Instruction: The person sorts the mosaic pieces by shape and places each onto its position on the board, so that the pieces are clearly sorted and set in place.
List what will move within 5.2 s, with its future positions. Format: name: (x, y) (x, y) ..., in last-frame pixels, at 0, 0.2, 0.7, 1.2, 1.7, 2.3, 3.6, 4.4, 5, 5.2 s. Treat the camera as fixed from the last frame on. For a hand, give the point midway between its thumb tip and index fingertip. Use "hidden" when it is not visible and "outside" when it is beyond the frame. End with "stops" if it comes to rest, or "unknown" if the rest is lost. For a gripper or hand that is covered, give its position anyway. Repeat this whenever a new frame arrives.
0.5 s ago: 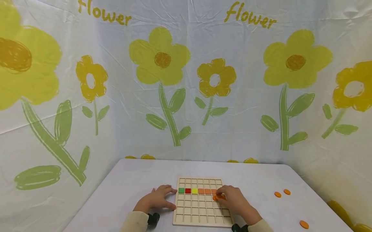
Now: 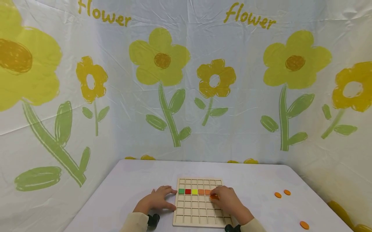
right hand: (211, 200) (209, 200) (207, 200) (207, 202) (207, 201) (213, 199) (244, 198) (256, 195) (264, 195) (267, 195)

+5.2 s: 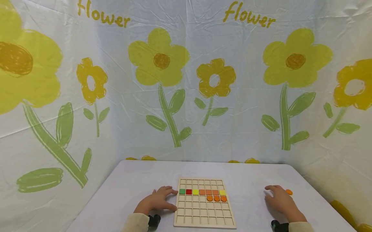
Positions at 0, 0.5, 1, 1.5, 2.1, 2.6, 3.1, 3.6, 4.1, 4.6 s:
orange round mosaic piece: hidden hidden (276, 195) (273, 195) (264, 194) (253, 192) (242, 192) (231, 192) (222, 192) (213, 193)
right hand: (268, 195) (271, 198) (277, 199) (274, 200) (262, 199) (251, 195) (240, 195) (229, 195) (221, 195) (211, 196)

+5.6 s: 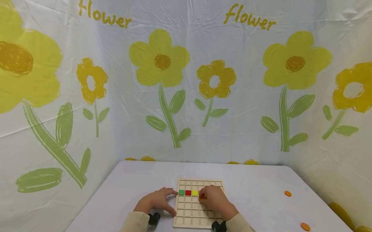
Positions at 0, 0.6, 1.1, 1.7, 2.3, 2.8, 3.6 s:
right hand: (200, 202) (200, 203) (203, 202) (214, 203) (234, 206) (251, 209) (274, 215)

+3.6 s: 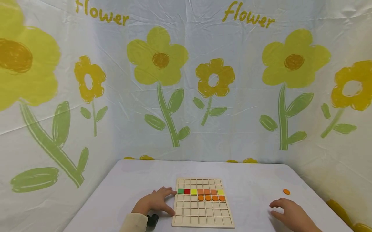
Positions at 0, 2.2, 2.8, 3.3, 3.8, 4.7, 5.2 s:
orange round mosaic piece: hidden (297, 219) (276, 207) (261, 202) (246, 198) (227, 196) (218, 195)
right hand: (272, 213) (294, 225) (274, 211) (258, 206) (243, 203) (225, 200) (216, 200)

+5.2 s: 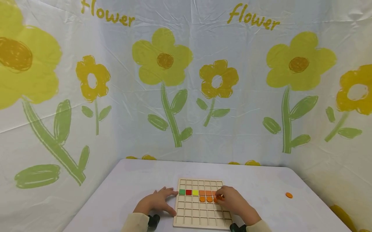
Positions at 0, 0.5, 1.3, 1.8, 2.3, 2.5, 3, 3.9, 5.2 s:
orange round mosaic piece: (219, 197) (212, 196) (203, 196) (199, 196) (196, 197) stops
right hand: (217, 201) (208, 200) (199, 199) (194, 200) (193, 201) (193, 202) (194, 202) (206, 197) (253, 192)

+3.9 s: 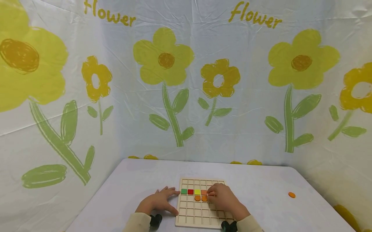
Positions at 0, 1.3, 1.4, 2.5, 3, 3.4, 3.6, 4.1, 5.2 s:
orange round mosaic piece: (292, 195) (292, 195) (292, 195) (292, 195) (291, 195) (291, 196) (290, 196) (284, 196) (263, 189)
right hand: (208, 197) (255, 192) (259, 192) (289, 197) unknown

